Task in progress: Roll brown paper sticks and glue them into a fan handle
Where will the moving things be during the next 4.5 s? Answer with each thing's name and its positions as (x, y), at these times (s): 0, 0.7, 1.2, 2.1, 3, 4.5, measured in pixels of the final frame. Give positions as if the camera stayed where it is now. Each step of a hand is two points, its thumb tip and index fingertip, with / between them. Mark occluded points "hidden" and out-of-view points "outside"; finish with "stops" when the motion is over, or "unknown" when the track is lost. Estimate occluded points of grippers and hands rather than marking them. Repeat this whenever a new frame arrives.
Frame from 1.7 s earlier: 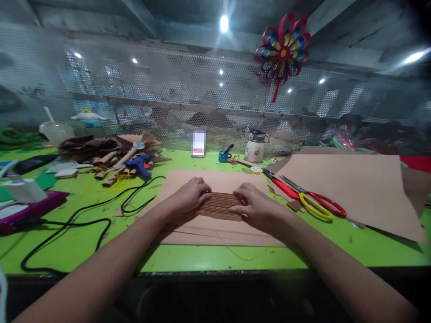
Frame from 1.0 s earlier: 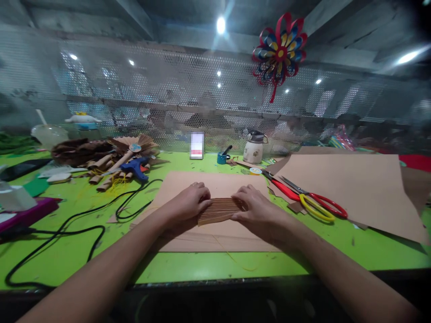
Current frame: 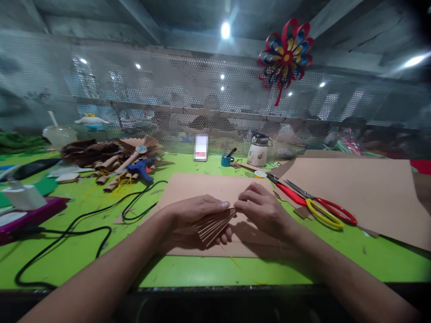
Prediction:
pleated brown paper: (215, 225) (226, 205) (228, 214) (237, 204) (233, 193) (246, 195)
left hand: (230, 204)/(234, 226) (230, 200)/(231, 209) (234, 208)/(233, 219) (246, 220)/(243, 215) (231, 189)/(232, 207) (244, 198)/(245, 213)
right hand: (243, 207)/(237, 212) (248, 190)/(246, 180) (240, 199)/(238, 193) (240, 189)/(245, 196) (237, 176)/(239, 180) (253, 175)/(251, 178)

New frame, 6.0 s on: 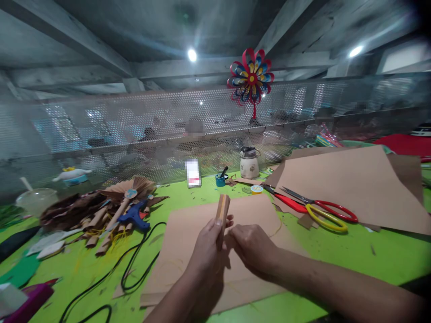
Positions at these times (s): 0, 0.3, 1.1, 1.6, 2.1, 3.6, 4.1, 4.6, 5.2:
pleated brown paper: (222, 216) (220, 219) (228, 220) (226, 221) (227, 220) (204, 202) (217, 207) (237, 220) (210, 207)
blue hot glue gun: (135, 215) (135, 215) (135, 215) (135, 215) (135, 215) (131, 216) (162, 171) (247, 139) (268, 185)
left hand: (225, 219)/(230, 220) (224, 221)/(225, 227) (229, 225)/(230, 232) (228, 228)/(228, 237) (229, 229)/(230, 237) (197, 216)/(207, 211) (212, 225)/(220, 218) (229, 237)/(238, 232) (215, 216)/(215, 215)
right hand: (234, 241)/(234, 246) (230, 261)/(228, 266) (248, 170)/(248, 175) (256, 175)/(256, 180) (251, 175)/(251, 179) (126, 234)/(136, 223) (153, 178)/(164, 178) (235, 142)/(242, 140) (273, 178)/(261, 186)

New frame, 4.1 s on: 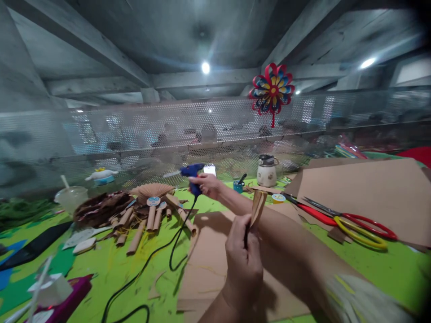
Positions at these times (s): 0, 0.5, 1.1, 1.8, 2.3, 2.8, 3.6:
pleated brown paper: (257, 211) (276, 225) (243, 211) (244, 214) (241, 213) (237, 214) (245, 215)
blue hot glue gun: (193, 174) (279, 146) (305, 193) (302, 212) (298, 224) (285, 231) (319, 196)
left hand: (255, 228)/(259, 222) (270, 242)/(278, 237) (250, 220)/(247, 220) (250, 222)/(249, 228) (249, 222)/(246, 229) (245, 219)/(242, 225) (252, 222)/(249, 226)
right hand: (186, 180)/(194, 181) (267, 148)/(273, 147) (309, 185)/(294, 193) (287, 213)/(282, 222) (290, 230)/(281, 229) (273, 243)/(280, 239) (311, 208)/(304, 205)

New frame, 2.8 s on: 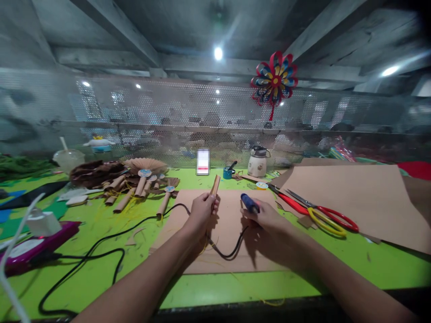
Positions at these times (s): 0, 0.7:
blue hot glue gun: (250, 205) (283, 175)
right hand: (239, 215)/(247, 214) (275, 186)/(271, 185)

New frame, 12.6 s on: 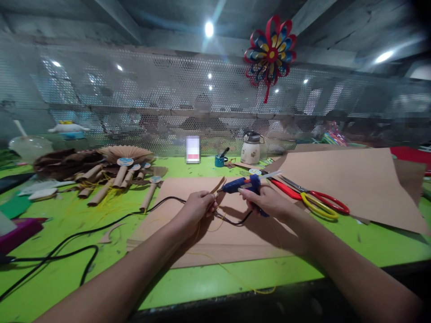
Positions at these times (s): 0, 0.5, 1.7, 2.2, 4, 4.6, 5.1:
blue hot glue gun: (245, 185) (245, 185) (251, 177) (250, 179) (247, 182) (245, 184) (247, 181)
right hand: (240, 190)/(248, 204) (240, 190)/(249, 204) (246, 181)/(251, 196) (244, 184)/(251, 200) (241, 188)/(251, 202) stops

